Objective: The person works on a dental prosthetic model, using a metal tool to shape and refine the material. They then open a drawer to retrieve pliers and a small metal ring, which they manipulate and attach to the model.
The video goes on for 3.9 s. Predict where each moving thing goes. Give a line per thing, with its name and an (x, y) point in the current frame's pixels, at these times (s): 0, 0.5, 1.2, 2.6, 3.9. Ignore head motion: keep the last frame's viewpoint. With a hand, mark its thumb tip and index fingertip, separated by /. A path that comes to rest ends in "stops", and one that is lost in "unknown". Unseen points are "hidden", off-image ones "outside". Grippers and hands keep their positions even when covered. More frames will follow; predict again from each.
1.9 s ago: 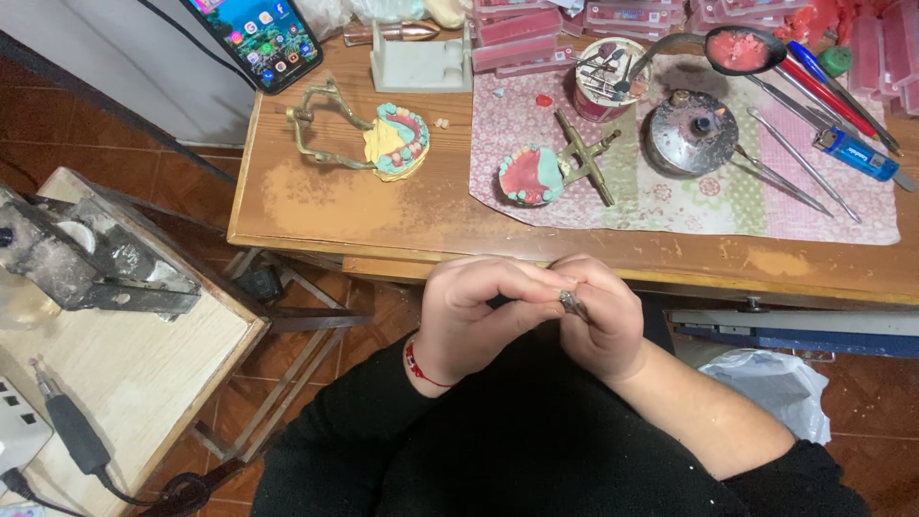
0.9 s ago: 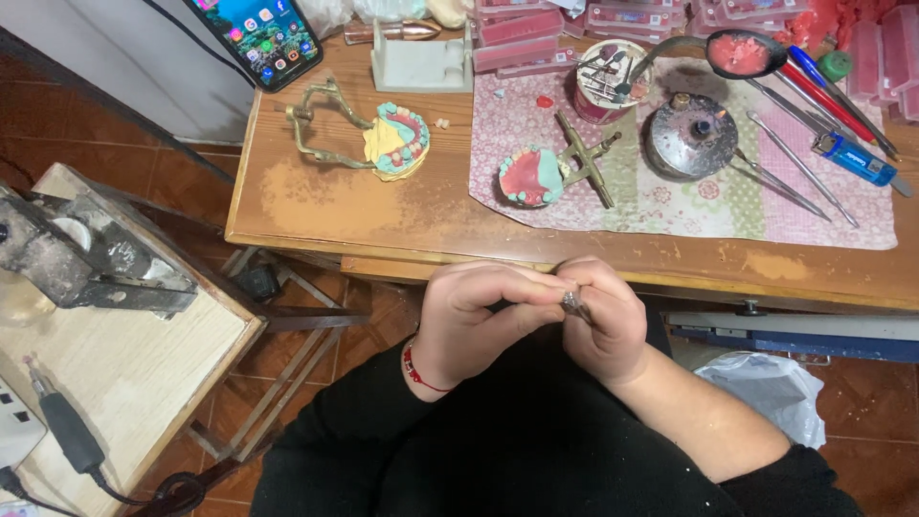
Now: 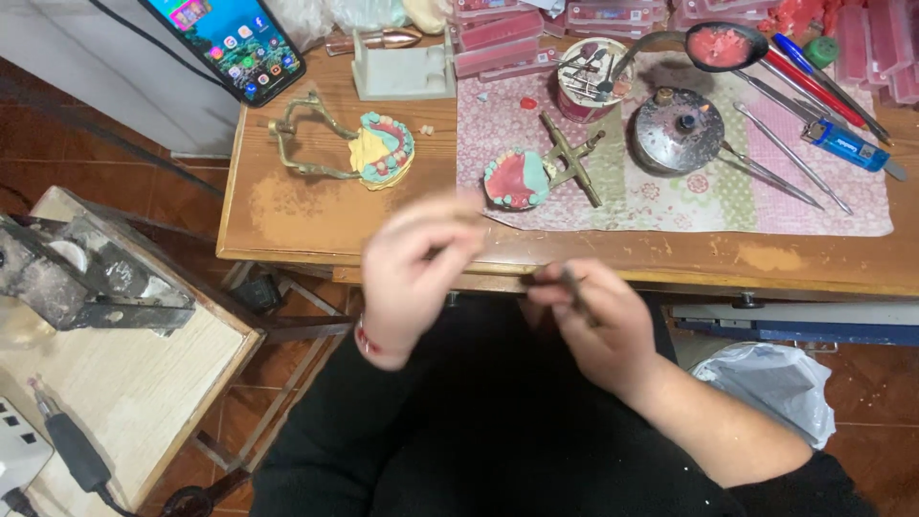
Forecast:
steel pliers: (577, 296) (608, 206) (585, 210) (609, 200) (585, 250)
green and pink dental model on brass articulator arm: (520, 178) (527, 181) (531, 184) (546, 180) (530, 177)
small metal wire clasp: hidden (524, 221) (549, 255) hidden (558, 222)
left hand: (477, 240)/(473, 233) (513, 226)/(513, 215) (543, 258)/(544, 245) (531, 197)/(527, 203) (546, 222)/(543, 222)
right hand: (558, 308)/(539, 296) (577, 253)/(559, 225) (558, 253)/(556, 247) (577, 233)/(571, 228) (593, 298)/(547, 250)

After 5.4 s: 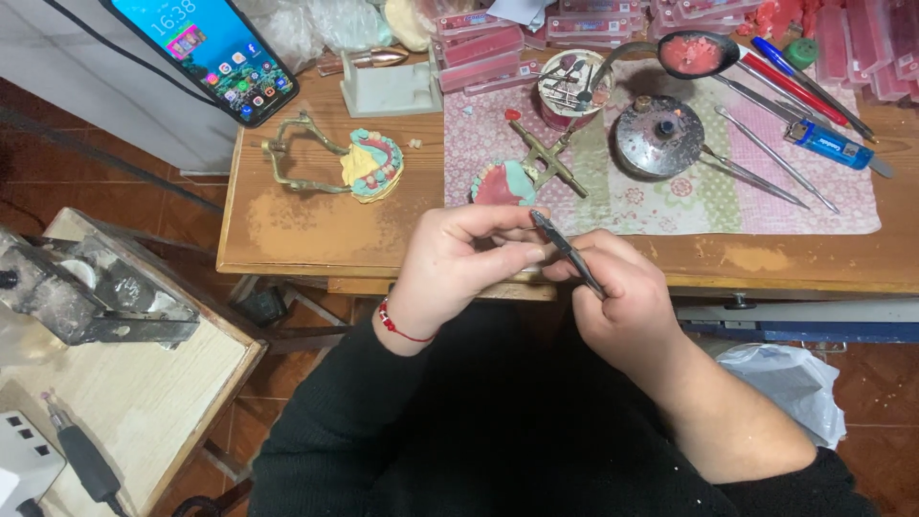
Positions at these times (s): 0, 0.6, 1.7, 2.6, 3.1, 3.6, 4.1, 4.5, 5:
steel pliers: (566, 251) (564, 257) (560, 274) (591, 244) (604, 234) (619, 273) (574, 282) (557, 296) (557, 300)
small metal wire clasp: (537, 230) (534, 228) (528, 244) (537, 235) (559, 273) (571, 261) (533, 270) (537, 284) (541, 290)
left hand: (531, 251)/(544, 223) (526, 237)/(541, 224) (525, 255)/(513, 245) (522, 238)/(521, 231) (547, 273)/(544, 264) (555, 270)/(564, 261) (522, 270)/(525, 281) (525, 288)/(530, 296) (527, 294)/(530, 302)
right hand: (587, 281)/(558, 269) (581, 286)/(555, 286) (571, 295)/(549, 301) (578, 284)/(552, 249) (568, 277)/(571, 267) (561, 271)/(590, 262) (568, 290)/(547, 279) (551, 293)/(532, 284) (548, 291)/(535, 292)

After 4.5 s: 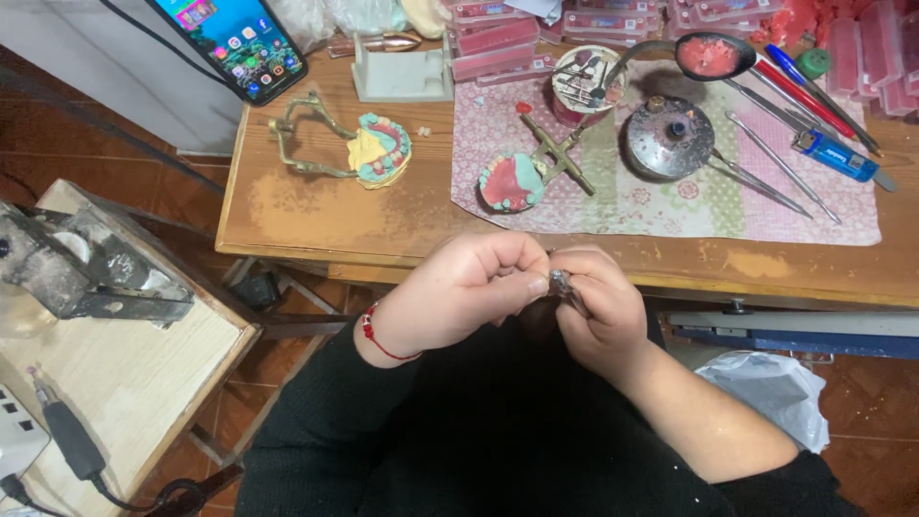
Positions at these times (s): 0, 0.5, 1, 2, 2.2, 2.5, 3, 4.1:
steel pliers: (569, 293) (569, 298) (586, 286) (570, 273) (574, 276) (580, 292) (580, 313) (866, 217)
small metal wire clasp: (551, 280) (554, 286) (552, 272) (547, 245) (549, 248) (557, 262) (569, 283) (490, 187)
left hand: (541, 283)/(545, 292) (544, 289)/(545, 298) (556, 296)/(563, 259) (537, 244)/(545, 240) (535, 250)/(544, 243) (547, 263)/(554, 256) (559, 289)/(564, 282) (483, 192)/(480, 180)
right hand: (563, 291)/(545, 281) (560, 288)/(548, 289) (582, 283)/(568, 284) (575, 285)/(560, 278) (579, 292)/(565, 293) (572, 318)/(583, 332) (576, 358)/(598, 366) (843, 227)/(873, 231)

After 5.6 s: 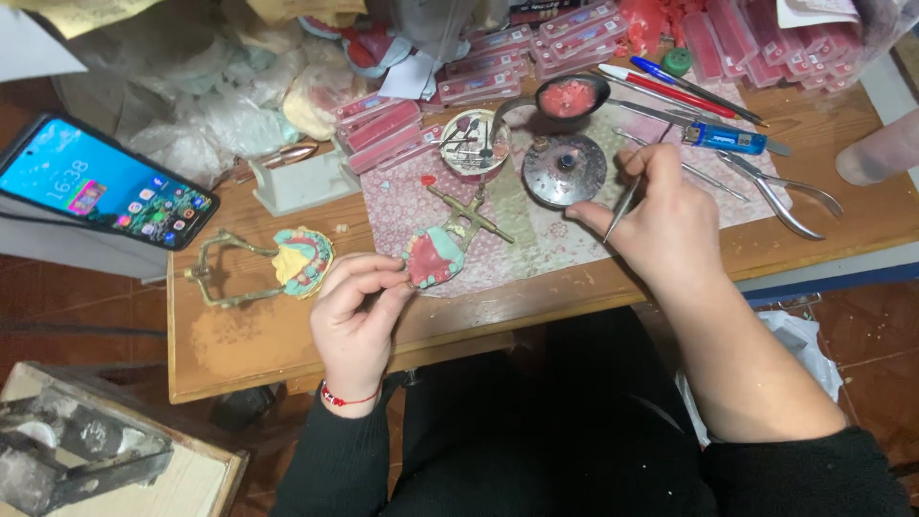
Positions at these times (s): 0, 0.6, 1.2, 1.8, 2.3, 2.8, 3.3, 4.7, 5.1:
round metal alcohol burner: (563, 171) (559, 147) stops
metal wax knife: (635, 187) (642, 176) (638, 167) (646, 180) stops
small metal wire clasp: (411, 280) (412, 281) (414, 283) (414, 281) (415, 287) (412, 285) (412, 286) (413, 289) (429, 288)
piece of pink wax: hidden hidden hidden hidden hidden (650, 35) (571, 93) (559, 100) (559, 100)
left hand: (409, 285)/(401, 279) (410, 288)/(403, 279) (412, 287)/(405, 279) (411, 285)/(406, 276) (411, 291)/(405, 280) (409, 287)/(403, 279) (410, 289)/(403, 281) (407, 292)/(402, 283) (418, 268)/(415, 262)
right hand: (571, 214)/(637, 168) (615, 169)/(642, 157) (652, 175)/(644, 163) (655, 103)/(661, 100) (624, 47)/(630, 48) (652, 49)/(660, 51) (586, 93)/(598, 80) (708, 33)/(702, 18) (590, 230)/(604, 228)

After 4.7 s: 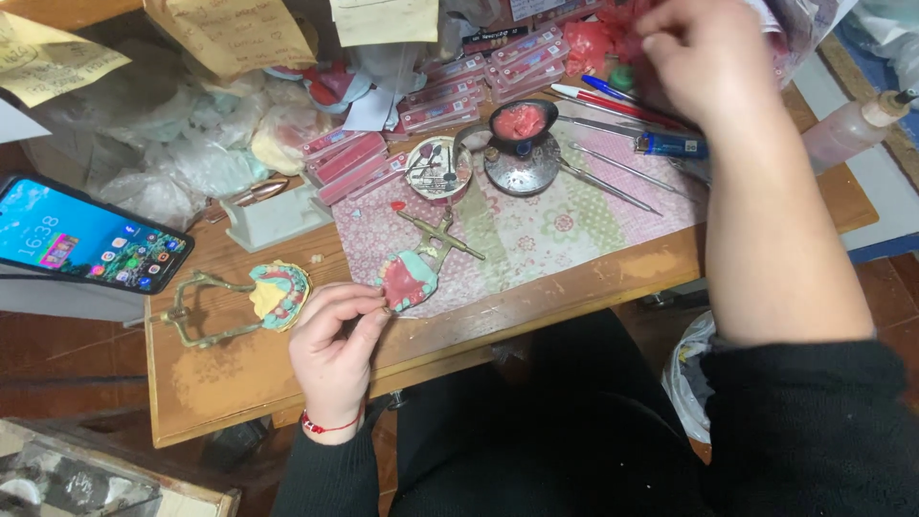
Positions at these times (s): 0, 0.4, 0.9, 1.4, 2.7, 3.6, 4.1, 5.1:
green and pink dental model on brass articulator arm: (409, 279) (409, 279) (409, 279) (409, 279) (409, 279) (404, 265) (339, 275) (131, 432)
small metal wire clasp: (391, 307) (408, 305) (433, 301) (434, 298) (437, 321) (507, 243) (500, 235) (500, 235)
left hand: (385, 310)/(380, 302) (394, 287)/(390, 282) (424, 307)/(423, 299) (431, 312)/(417, 292) (424, 335)/(416, 326) (421, 301)/(374, 231) (368, 309)/(275, 240) (173, 473)/(20, 433)
right hand: (656, 43)/(650, 30) (559, 238)/(571, 236) (444, 301)/(437, 295) (434, 297)/(446, 284) (448, 326)/(449, 327) (509, 245)/(522, 251) (499, 260)/(516, 265) (430, 373)/(429, 311)

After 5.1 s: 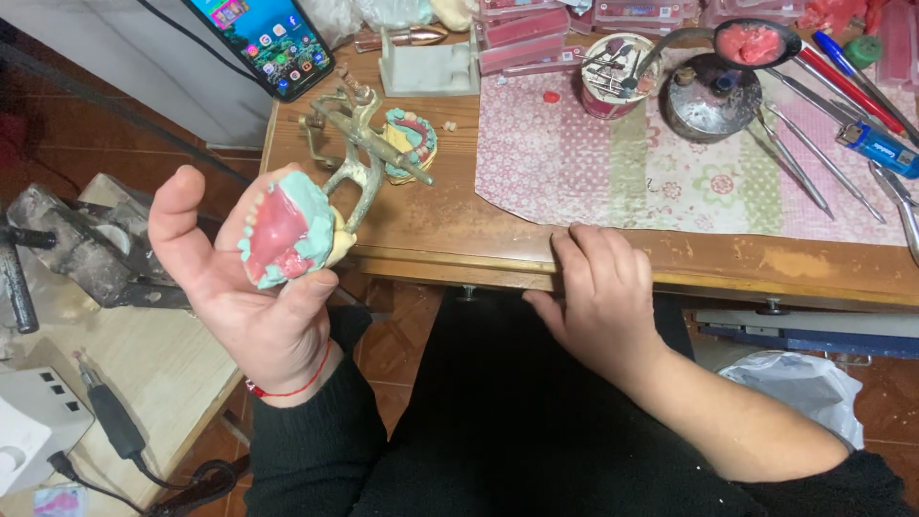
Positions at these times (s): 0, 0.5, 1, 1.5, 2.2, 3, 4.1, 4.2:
green and pink dental model on brass articulator arm: (292, 227) (332, 229) (338, 232) (328, 244) (486, 206) (554, 192) (562, 164) (575, 150)
metal wax knife: (795, 172) (795, 172) (795, 172) (795, 172) (795, 172) (794, 147) (833, 124) (850, 110)
left hand: (328, 279)/(191, 189) (370, 281)/(236, 183) (377, 285)/(249, 191) (365, 297)/(228, 200) (498, 251)/(425, 164) (558, 228)/(528, 151) (587, 208)/(557, 125) (599, 197)/(571, 113)
right hand: (528, 296)/(559, 233) (486, 313)/(504, 236) (497, 310)/(521, 232) (428, 323)/(413, 242) (668, 301)/(705, 246) (806, 177)/(827, 174) (826, 120)/(819, 109) (838, 94)/(817, 88)

